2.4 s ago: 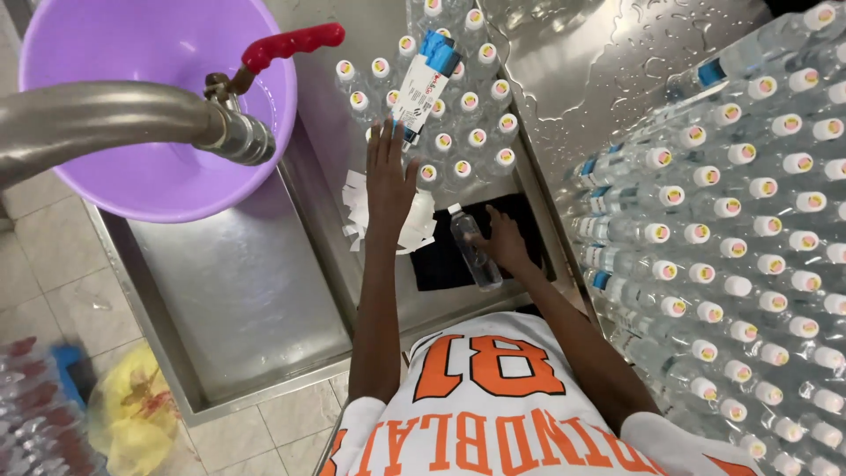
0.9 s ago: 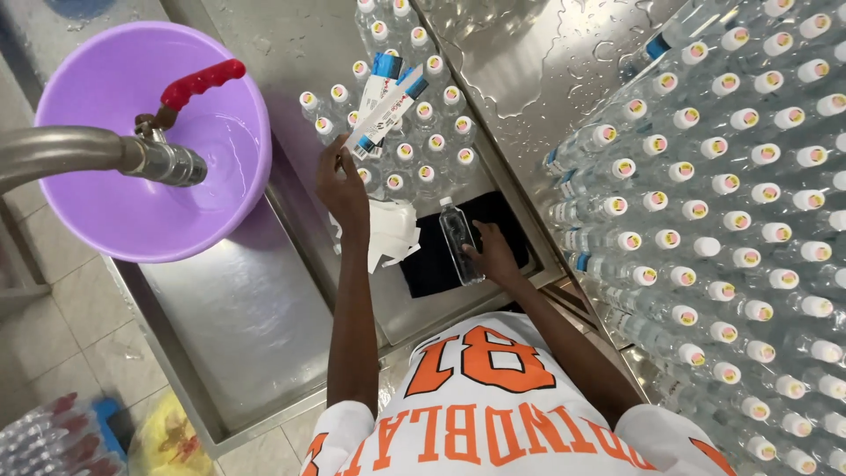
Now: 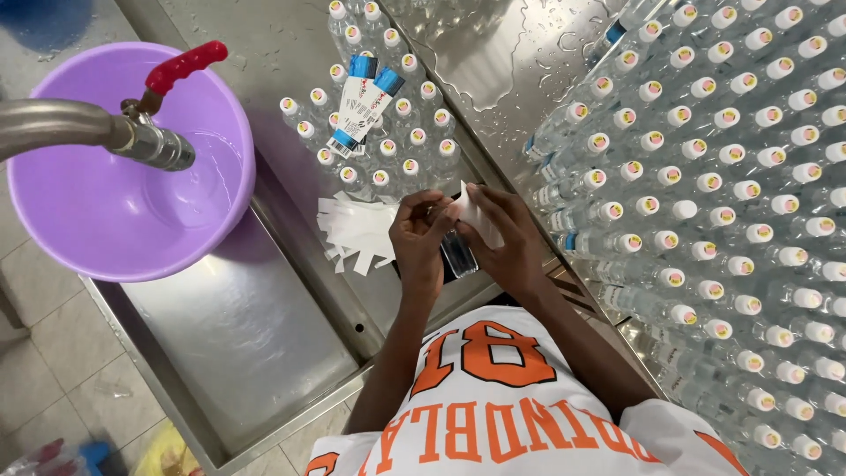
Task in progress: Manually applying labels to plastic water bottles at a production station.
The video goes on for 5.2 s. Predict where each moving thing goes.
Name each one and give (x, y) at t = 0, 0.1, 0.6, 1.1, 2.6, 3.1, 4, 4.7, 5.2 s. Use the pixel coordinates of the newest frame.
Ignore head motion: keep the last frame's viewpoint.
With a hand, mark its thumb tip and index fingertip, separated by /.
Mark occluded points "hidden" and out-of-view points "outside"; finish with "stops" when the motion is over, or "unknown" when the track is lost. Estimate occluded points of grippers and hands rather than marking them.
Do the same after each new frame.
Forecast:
blue and white label: (473, 214) (475, 214) (471, 215) (484, 212) (477, 204) (492, 227) (497, 219) (497, 231) (439, 248)
left hand: (451, 207)/(437, 195) (455, 207)/(443, 197) (458, 207)/(452, 203) (456, 206)/(455, 202) (439, 201)/(438, 197) (483, 208)/(486, 195) (494, 216)/(504, 203) (330, 217)/(333, 217) (415, 248)/(435, 241)
right hand: (459, 223)/(469, 187) (463, 220)/(470, 188) (462, 222)/(462, 200) (469, 208)/(465, 188) (513, 212)/(502, 216) (497, 211)/(499, 197) (501, 221)/(501, 214) (529, 222)/(529, 220) (470, 281)/(455, 282)

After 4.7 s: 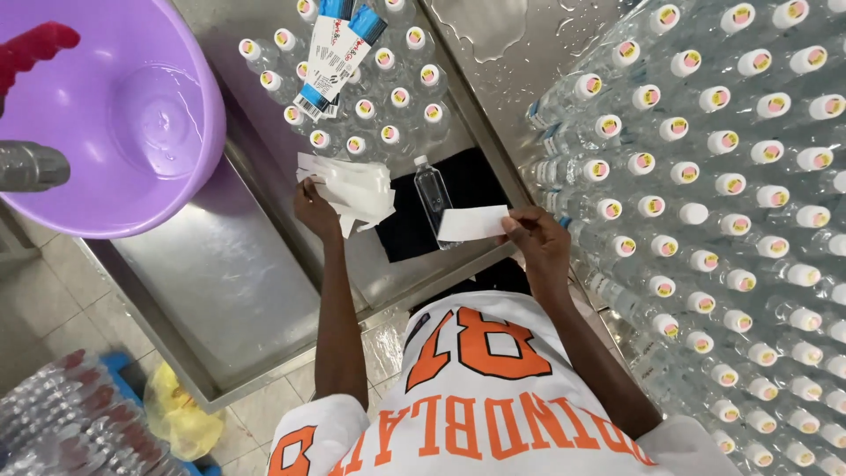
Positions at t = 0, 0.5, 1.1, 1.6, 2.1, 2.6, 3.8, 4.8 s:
clear plastic water bottle: (435, 201) (435, 201) (435, 201) (435, 201) (435, 201) (435, 201) (405, 224) (441, 208)
blue and white label: (473, 223) (409, 237) (438, 235) (446, 236) (446, 232) (446, 231) (445, 228) hidden
left hand: (304, 179)/(310, 178) (387, 229)/(413, 218) (425, 240)/(426, 242) (430, 241)/(427, 247) (430, 237)/(426, 241) (430, 237)/(425, 239) (393, 199)/(376, 195) (471, 231)/(439, 186)
right hand: (508, 219)/(510, 215) (440, 274)/(423, 274) (461, 271)/(464, 242) (459, 232)/(466, 245) (453, 225)/(460, 233) (452, 225)/(460, 233) (459, 244)/(496, 208) (426, 265)/(454, 201)

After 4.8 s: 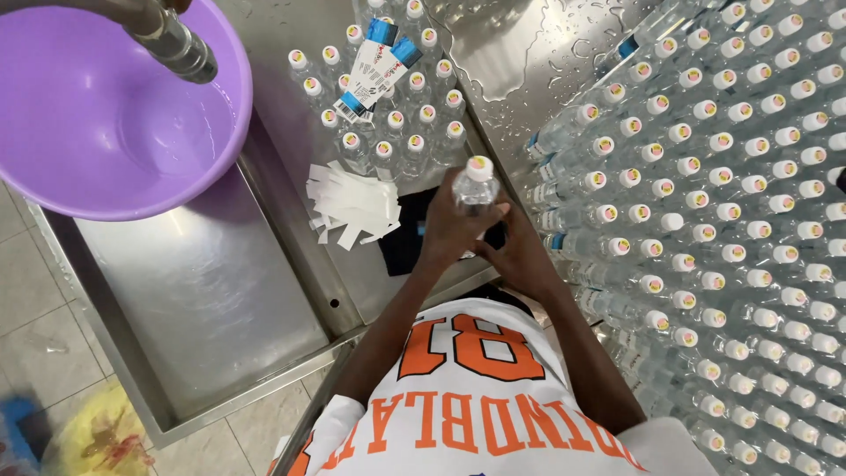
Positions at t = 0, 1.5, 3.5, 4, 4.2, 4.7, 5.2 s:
clear plastic water bottle: (476, 196) (536, 175) hidden hidden hidden hidden hidden
clear plastic water bottle: hidden hidden hidden (474, 182) (466, 197) (431, 210) (440, 214)
left hand: (508, 212)/(477, 175) (463, 238)/(450, 194) (415, 213)/(410, 201) (345, 140)/(348, 111) (340, 129)/(354, 103) (350, 119)/(355, 102) (342, 112)/(346, 109)
right hand: (465, 242)/(489, 189) (543, 195)/(554, 149) unknown

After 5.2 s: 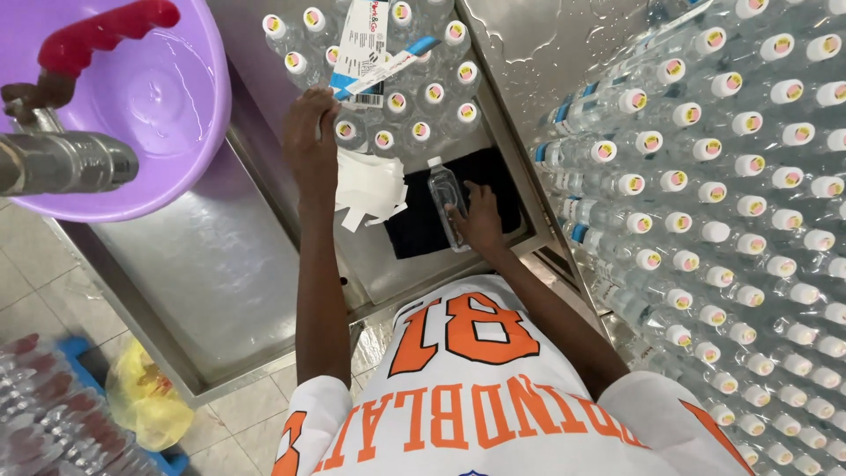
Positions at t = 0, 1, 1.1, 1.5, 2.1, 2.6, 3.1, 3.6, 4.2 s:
clear plastic water bottle: (449, 205) (431, 273) stops
blue and white label: (383, 69) (500, 190) (501, 202) (482, 218) (473, 212) (479, 220) (466, 195) (467, 245) (478, 209)
left hand: (332, 107)/(336, 104) (455, 206)/(437, 177) (460, 215)/(441, 185) (463, 223)/(447, 204) (469, 226)/(461, 209) (469, 223)/(468, 207) (410, 199)/(398, 180) (451, 212)/(436, 183) (472, 246)/(468, 207)
right hand: (444, 208)/(467, 183) (483, 225)/(489, 208) (466, 226)/(477, 203) (468, 233)/(472, 210) (478, 219)/(472, 208) (477, 218)/(475, 215) (520, 215)/(516, 219) (485, 218)/(487, 203) (494, 217)/(493, 208)

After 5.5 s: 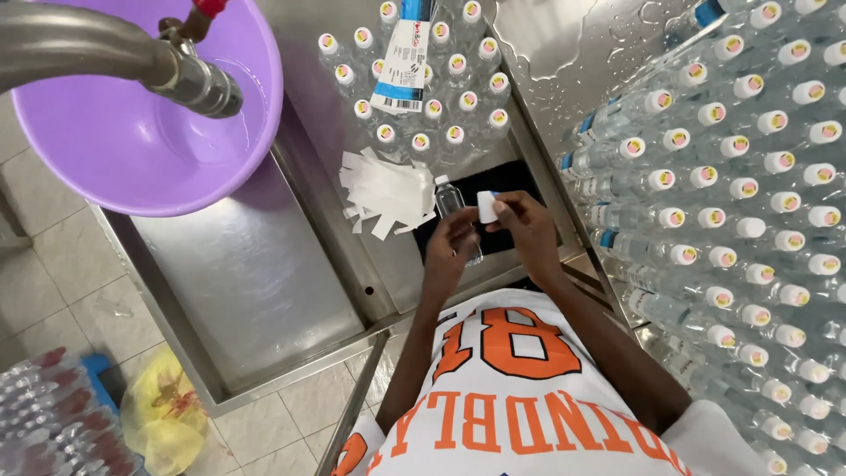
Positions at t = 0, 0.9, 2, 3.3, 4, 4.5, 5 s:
blue and white label: (486, 206) (469, 248) (472, 251) (469, 248) (473, 242) (494, 234) (502, 239)
left hand: (472, 233)/(463, 208) (466, 253)/(440, 214) (456, 259)/(455, 264) (456, 253)/(454, 259) (454, 251)/(453, 252) (442, 203)/(433, 199) (462, 203)/(442, 200)
right hand: (499, 204)/(495, 200) (487, 243)/(487, 229) (483, 247)/(483, 250) (477, 246)/(487, 243) (470, 248)/(494, 235) (492, 261)/(523, 219) (482, 254)/(502, 214)

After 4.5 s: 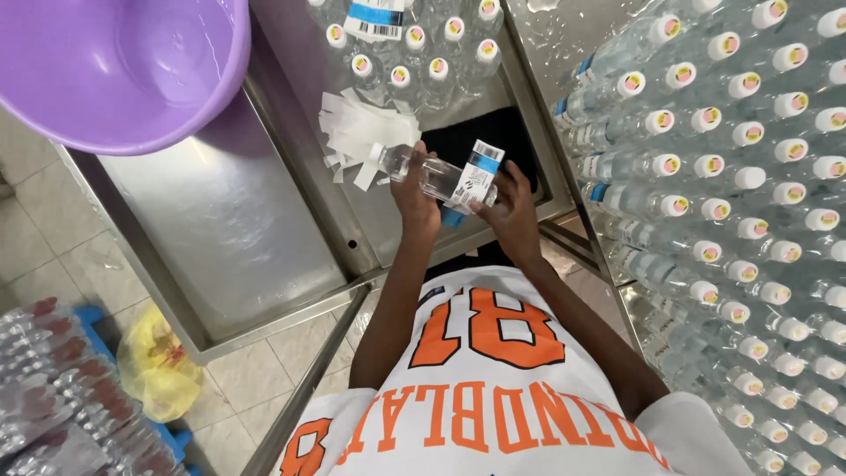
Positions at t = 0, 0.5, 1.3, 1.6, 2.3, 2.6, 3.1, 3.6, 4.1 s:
clear plastic water bottle: (431, 176) (436, 172) (480, 157) (578, 135) (504, 180) (534, 91) (581, 51) hidden hidden
blue and white label: (473, 182) (480, 186) (505, 161) (519, 148) (477, 182) (503, 102) (558, 64) hidden hidden
left hand: (419, 147)/(412, 145) (438, 146)/(418, 143) (521, 168)/(486, 108) (525, 192)/(502, 142) (493, 195)/(480, 160) (480, 164)/(454, 124) (442, 154)/(431, 142) (423, 149)/(420, 139) (425, 144)/(421, 139)
right hand: (469, 210)/(505, 166) (458, 201)/(480, 158) (469, 189)/(508, 113) (553, 140)/(616, 104) (512, 213)/(505, 161) (553, 109)/(547, 74) (582, 81)/(569, 68) outside outside

